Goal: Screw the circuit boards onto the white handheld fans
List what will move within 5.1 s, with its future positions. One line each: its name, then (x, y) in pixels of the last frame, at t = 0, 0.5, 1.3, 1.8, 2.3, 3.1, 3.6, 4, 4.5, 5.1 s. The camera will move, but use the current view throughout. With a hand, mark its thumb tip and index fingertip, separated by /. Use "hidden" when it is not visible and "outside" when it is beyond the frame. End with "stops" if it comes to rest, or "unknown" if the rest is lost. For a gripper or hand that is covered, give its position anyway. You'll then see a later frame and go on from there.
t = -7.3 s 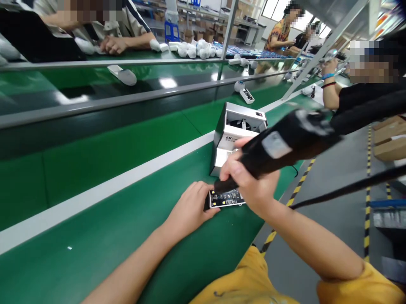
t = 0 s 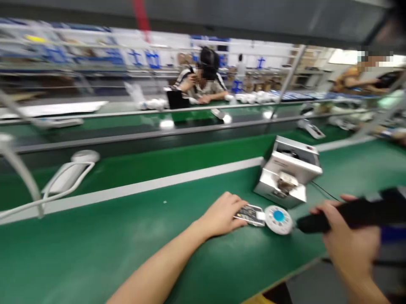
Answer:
black electric screwdriver: hidden outside (388, 146) (362, 156) (348, 171) (382, 157) (376, 170) (377, 154) (362, 193) (373, 177)
white handheld fan with circuit board: (261, 217) (269, 214) stops
left hand: (252, 227)/(251, 208) (255, 219)/(259, 205) (254, 220)/(256, 206) (255, 221)/(258, 206) (255, 223)/(259, 206) (254, 223)/(257, 207) (255, 223)/(258, 207) (254, 222)/(257, 207) (256, 223)/(259, 207) (248, 222)/(254, 202)

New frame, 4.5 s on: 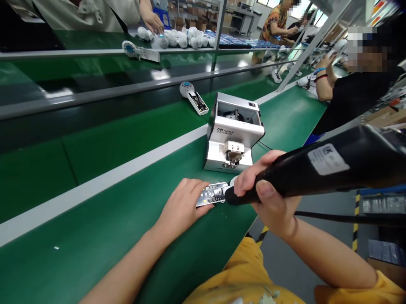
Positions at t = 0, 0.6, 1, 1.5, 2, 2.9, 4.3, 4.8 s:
black electric screwdriver: (314, 169) (336, 149) (331, 122) (255, 143) (233, 140) (335, 124) (273, 192) (279, 187)
white handheld fan with circuit board: (219, 193) (220, 193) (226, 189) (215, 195) (220, 194) (225, 192) (203, 200) (49, 133)
left hand: (209, 204)/(209, 186) (202, 208)/(203, 185) (203, 203)/(204, 182) (205, 204)/(204, 183) (205, 204)/(203, 180) (205, 204)/(206, 186) (202, 206)/(204, 192) (119, 140)/(132, 154)
right hand: (254, 183)/(264, 165) (275, 155)/(288, 139) (265, 135)/(280, 125) (206, 163)/(218, 148) (193, 162)/(208, 144) (275, 127)/(291, 121) (227, 213)/(230, 176) unknown

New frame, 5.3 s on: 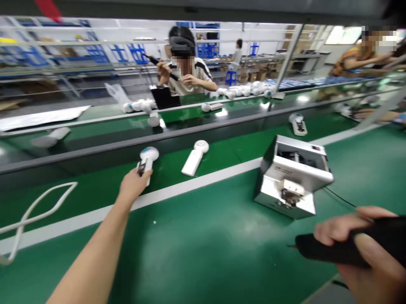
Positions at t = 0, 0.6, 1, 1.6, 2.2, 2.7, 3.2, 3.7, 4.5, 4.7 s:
black electric screwdriver: (362, 245) outside outside (404, 205) outside outside outside outside (334, 187) (322, 182)
white handheld fan with circuit board: (145, 165) (280, 232) (286, 230) (281, 230) (284, 230) (286, 229) (280, 229) (283, 230) (279, 227) (281, 226)
left hand: (150, 171)/(145, 174) (254, 239)/(266, 222) (257, 238)/(261, 218) (258, 238)/(264, 221) (258, 239)/(263, 221) (258, 238)/(263, 221) (259, 240)/(264, 223) (252, 243)/(257, 219) (258, 236)/(259, 216) (259, 237)/(258, 216)
right hand: (350, 230)/(355, 213) (396, 192)/outside (346, 171)/(364, 166) (323, 206)/(337, 192) (323, 191)/(338, 180) (338, 183)/(355, 176) (324, 234)/(334, 221) (372, 203)/(388, 191) (281, 193)/(291, 183) (273, 188)/(284, 181)

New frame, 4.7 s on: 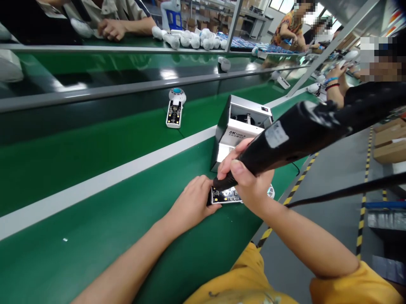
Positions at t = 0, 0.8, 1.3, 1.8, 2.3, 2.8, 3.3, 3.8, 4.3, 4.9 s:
black electric screwdriver: (276, 145) (362, 132) (303, 182) (322, 199) (306, 183) (322, 178) outside (377, 123) (339, 161) (345, 148)
white handheld fan with circuit board: (236, 194) (243, 193) (224, 197) (221, 197) (147, 119) (141, 125) stops
white handheld fan with circuit board: (175, 107) (175, 107) (175, 107) (175, 107) (175, 107) (54, 137) (241, 201) (243, 196) stops
left hand: (217, 206)/(216, 188) (215, 204)/(217, 188) (216, 203)/(218, 192) (205, 198)/(205, 187) (151, 129)/(154, 142) (90, 156)/(82, 158) (215, 211)/(225, 191) (222, 208)/(225, 188) stops
right hand: (228, 161)/(238, 151) (286, 144)/(295, 135) (242, 194)/(248, 174) (290, 202)/(289, 171) (297, 178)/(292, 164) (288, 181)/(294, 168) (333, 142)/(343, 130) (294, 137)/(304, 127) (280, 172)/(285, 157) (278, 159)/(287, 144)

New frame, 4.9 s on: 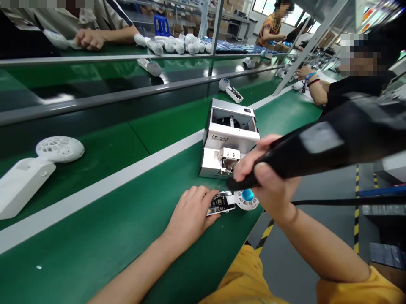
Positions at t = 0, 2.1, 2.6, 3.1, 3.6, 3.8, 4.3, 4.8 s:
black electric screwdriver: (314, 149) (320, 193) (328, 128) (330, 127) (277, 155) (251, 153) (323, 144) (323, 144)
left hand: (215, 213)/(216, 193) (209, 215)/(213, 186) (206, 209)/(208, 193) stops
right hand: (253, 164)/(263, 147) (260, 207)/(265, 179) (259, 147)/(269, 136) (261, 143)/(272, 130) (223, 178)/(232, 157) (206, 175)/(217, 163) (275, 143)/(290, 130) unknown

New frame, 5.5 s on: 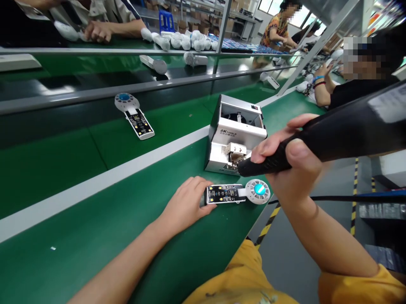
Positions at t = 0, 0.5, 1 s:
black electric screwdriver: (333, 133) (330, 151) (335, 188)
white handheld fan with circuit board: (237, 193) (238, 194) (224, 195)
left hand: (210, 204)/(212, 188) (216, 203)/(215, 181) (225, 199)/(225, 201)
right hand: (287, 139)/(295, 126) (299, 150)/(310, 135) (299, 199)/(303, 166)

